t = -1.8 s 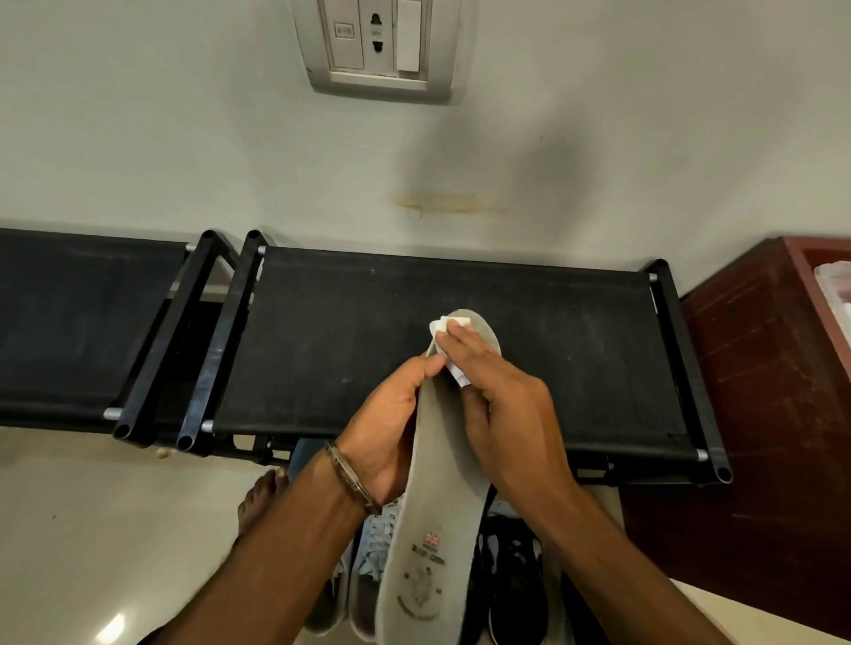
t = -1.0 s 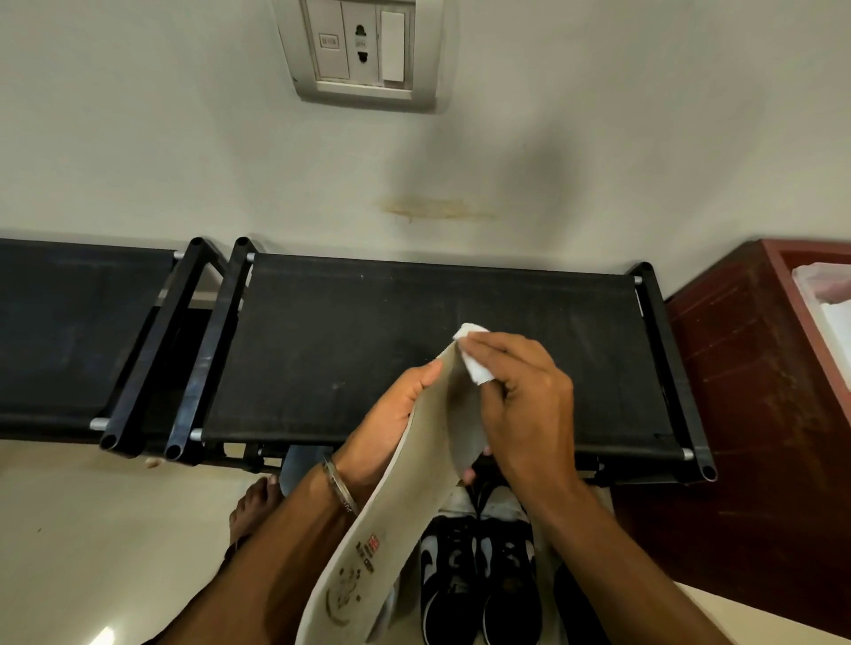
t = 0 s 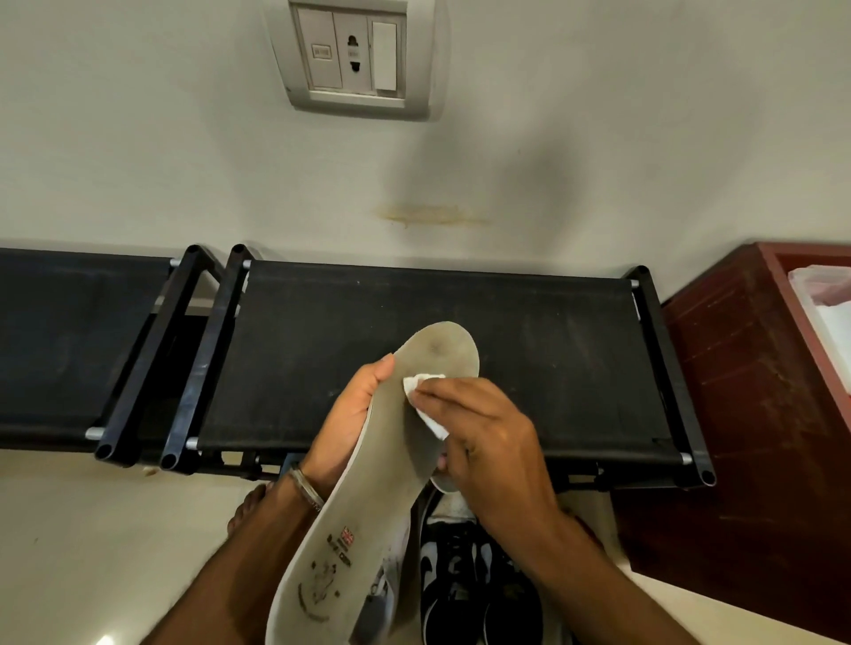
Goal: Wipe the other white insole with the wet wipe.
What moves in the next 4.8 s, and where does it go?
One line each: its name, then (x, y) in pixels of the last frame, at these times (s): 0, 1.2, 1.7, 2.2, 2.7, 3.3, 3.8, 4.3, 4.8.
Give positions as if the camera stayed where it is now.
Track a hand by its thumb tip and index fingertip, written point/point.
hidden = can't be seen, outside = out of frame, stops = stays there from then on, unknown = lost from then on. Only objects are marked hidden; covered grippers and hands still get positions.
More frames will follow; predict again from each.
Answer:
white insole with printed logo: (379, 479) (354, 477) (380, 484) (389, 485) (395, 488) (375, 479) (375, 470) (379, 465) (390, 472)
folded white wet wipe: (423, 402) (449, 369) (412, 376) (422, 366) (456, 346) (449, 355) (439, 359) (398, 355) (426, 370)
left hand: (399, 359)/(462, 374) (377, 347)/(439, 363) (401, 355)/(464, 374) (406, 357)/(466, 369) (408, 359)/(465, 373) (396, 346)/(461, 372) (379, 345)/(443, 356) (384, 342)/(446, 359) (388, 347)/(448, 357)
right hand: (446, 420)/(419, 386) (460, 384)/(441, 373) (448, 389)/(433, 357) (447, 384)/(432, 352) (450, 383)/(440, 347) (439, 399)/(432, 359) (442, 415)/(437, 357) (426, 419)/(412, 356) (436, 382)/(437, 345)

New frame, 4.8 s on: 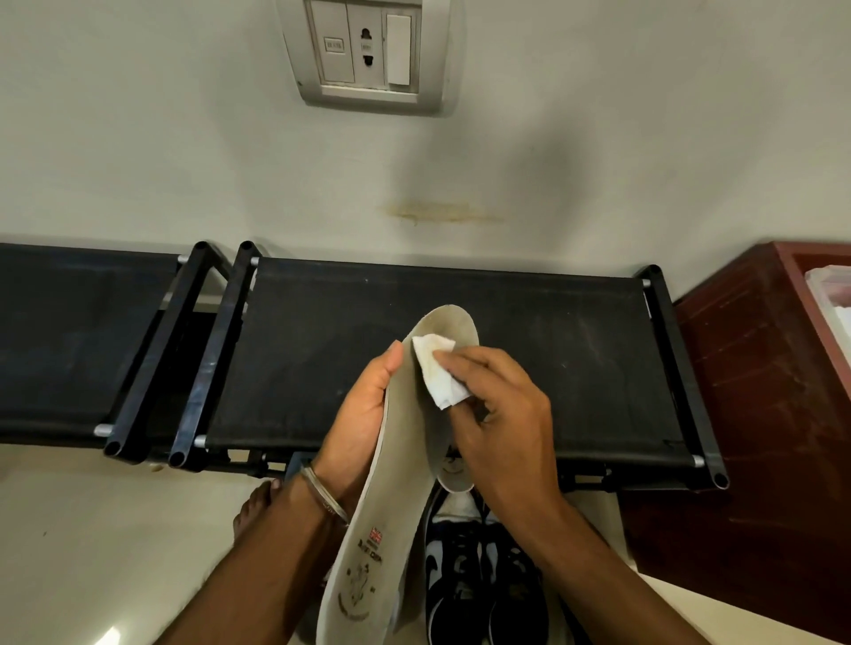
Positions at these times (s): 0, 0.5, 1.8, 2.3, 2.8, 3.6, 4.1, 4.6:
white insole with printed logo: (402, 472) (405, 475) (391, 471) (385, 464) (403, 468) (407, 477) (384, 473) (407, 449)
folded white wet wipe: (437, 370) (425, 374) (427, 391) (425, 402) (479, 366) (432, 396) (408, 415) (425, 392)
left hand: (400, 346)/(459, 357) (408, 349)/(469, 362) (388, 346)/(457, 359) (381, 343)/(443, 354) (403, 343)/(468, 365) (415, 342)/(482, 372) (390, 343)/(452, 361) (405, 346)/(467, 368)
right hand: (447, 382)/(448, 345) (431, 387)/(425, 362) (449, 396)/(435, 377) (454, 401)/(429, 382) (495, 383)/(477, 358) (446, 400)/(428, 378) (424, 433)/(401, 405) (444, 405)/(428, 380)

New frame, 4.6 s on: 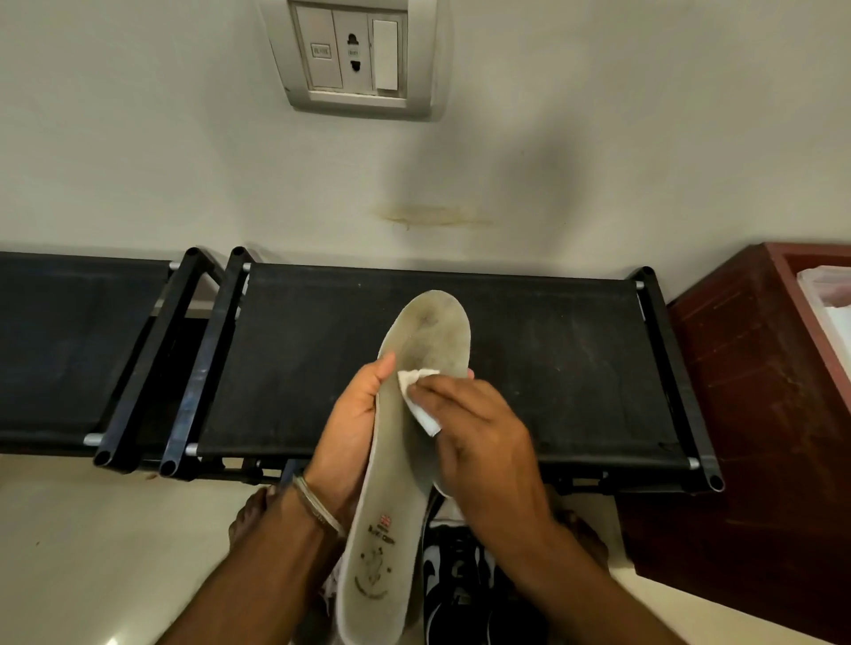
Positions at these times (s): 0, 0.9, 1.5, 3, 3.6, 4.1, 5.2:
white insole with printed logo: (399, 455) (406, 455) (396, 436) (417, 428) (415, 436) (410, 443) (403, 415)
folded white wet wipe: (418, 398) (465, 367) (435, 377) (470, 344) (457, 355) (424, 375) (420, 385)
left hand: (397, 351)/(460, 373) (385, 350)/(451, 368) (369, 345)/(434, 361) (406, 360)/(461, 374) (400, 356)/(462, 377) (411, 354)/(468, 379) (373, 347)/(449, 375)
right hand: (436, 410)/(420, 385) (477, 402)/(455, 365) (467, 400)/(446, 369) (484, 375)/(477, 333) (467, 390)/(460, 351) (446, 399)/(424, 361) (434, 414)/(413, 391)

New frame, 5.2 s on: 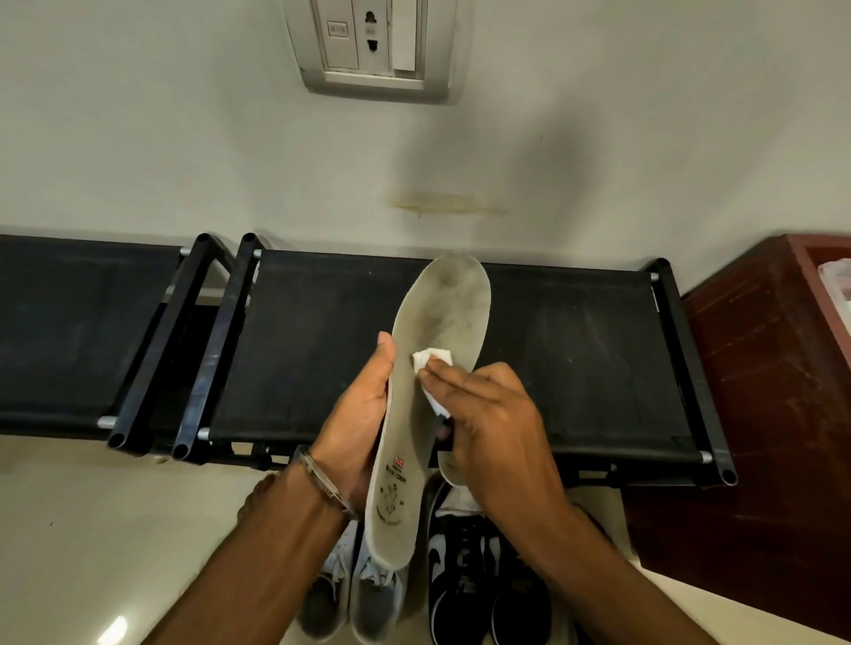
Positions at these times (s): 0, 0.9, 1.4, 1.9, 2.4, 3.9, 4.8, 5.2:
white insole with printed logo: (415, 403) (423, 390) (410, 374) (420, 380) (408, 392) (394, 418) (387, 413) (383, 406)
folded white wet wipe: (432, 374) (454, 350) (425, 355) (474, 341) (470, 345) (473, 358) (480, 346) (481, 349)
left hand: (386, 335)/(462, 364) (417, 350)/(465, 358) (394, 337)/(460, 359) (397, 333)/(450, 350) (402, 340)/(452, 353) (396, 335)/(454, 353) (397, 326)/(454, 354) (374, 327)/(439, 341)
right hand: (446, 403)/(425, 380) (459, 402)/(451, 352) (448, 405)/(422, 355) (481, 375)/(464, 341) (497, 375)/(476, 337) (469, 375)/(453, 334) (496, 372)/(464, 321) (494, 364)/(481, 299)

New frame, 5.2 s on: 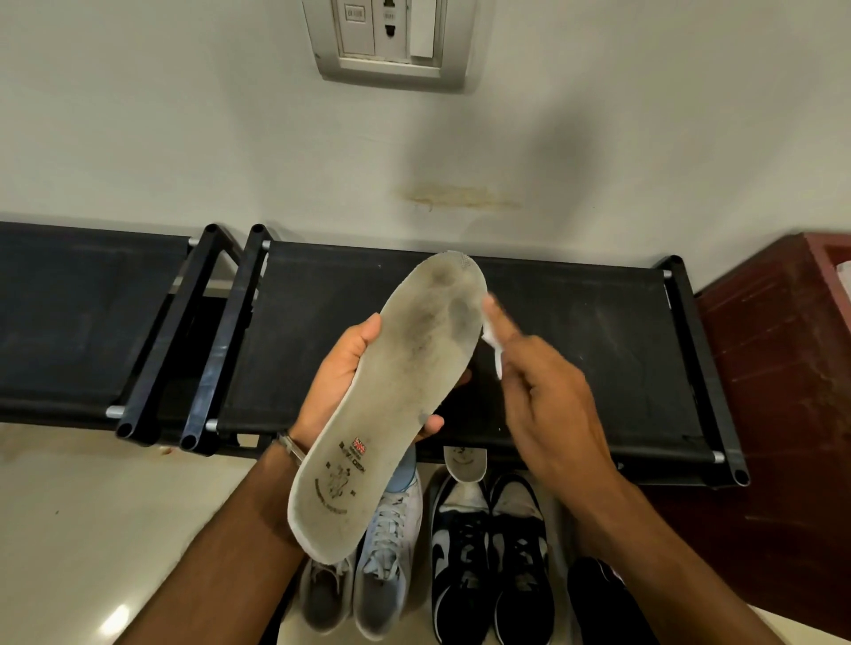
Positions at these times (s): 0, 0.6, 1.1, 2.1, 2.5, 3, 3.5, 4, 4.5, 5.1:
white insole with printed logo: (394, 399) (417, 416) (395, 402) (441, 392) (427, 384) (428, 389) (437, 371) (461, 365) (440, 337) (443, 354)
folded white wet wipe: (493, 343) (483, 334) (433, 376) (482, 326) (416, 358) (437, 341) (480, 319) (472, 325) (404, 369) (446, 351)
left hand: (386, 319)/(450, 334) (414, 335)/(469, 351) (392, 323)/(453, 346) (438, 346)/(484, 364) (428, 339)/(473, 361) (430, 333)/(487, 366) (428, 346)/(459, 322) (453, 368)/(481, 334) (411, 333)/(468, 351) (415, 341)/(466, 351)
right hand: (506, 359)/(495, 293) (503, 354)/(496, 331) (468, 380)/(448, 368) (491, 365)/(479, 329) (451, 384)/(435, 348) (454, 380)/(443, 340) (504, 354)/(489, 323) (493, 360)/(481, 326) (431, 406)/(421, 367) (448, 399)/(430, 357)

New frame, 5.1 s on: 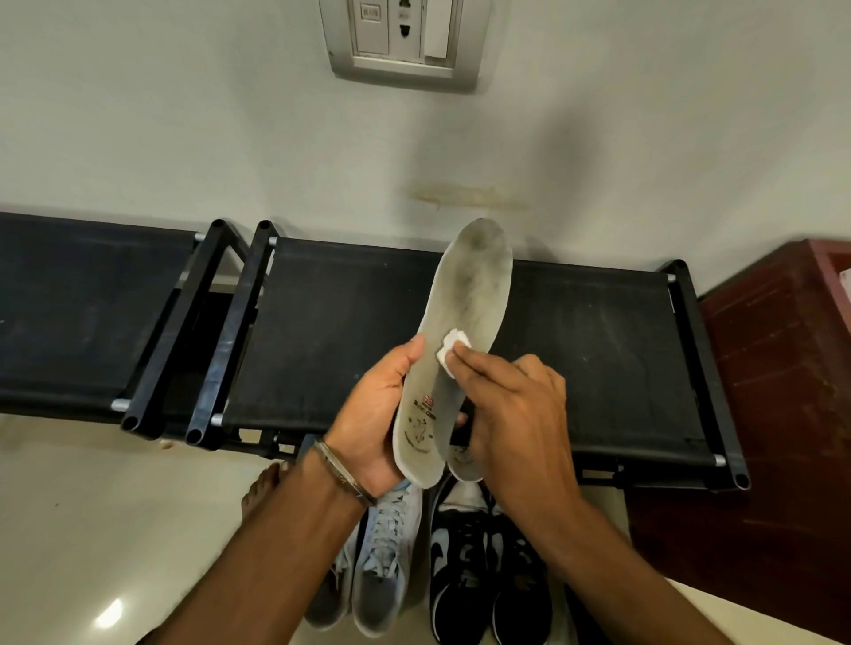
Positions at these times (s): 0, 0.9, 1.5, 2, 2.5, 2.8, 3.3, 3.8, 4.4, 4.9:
white insole with printed logo: (449, 352) (402, 309) (394, 317) (437, 340) (456, 343) (475, 391) (451, 354) (449, 348) (404, 343) (454, 374)
folded white wet wipe: (452, 350) (382, 404) (358, 425) (467, 338) (433, 370) (492, 323) (441, 358) (411, 377) (376, 429) (467, 344)
left hand: (422, 340)/(472, 350) (371, 312)/(421, 324) (360, 315)/(409, 322) (409, 330)/(459, 339) (434, 342)/(491, 352) (461, 361)/(504, 372) (424, 339)/(480, 359) (415, 340)/(472, 355) (377, 328)/(432, 339) (433, 349)/(477, 342)
right hand: (453, 398)/(436, 356) (424, 429)/(387, 399) (403, 444)/(365, 407) (469, 373)/(456, 347) (449, 385)/(442, 368) (495, 354)/(483, 330) (455, 380)/(445, 361) (430, 399)/(412, 373) (407, 430)/(382, 417) (489, 365)/(474, 345)

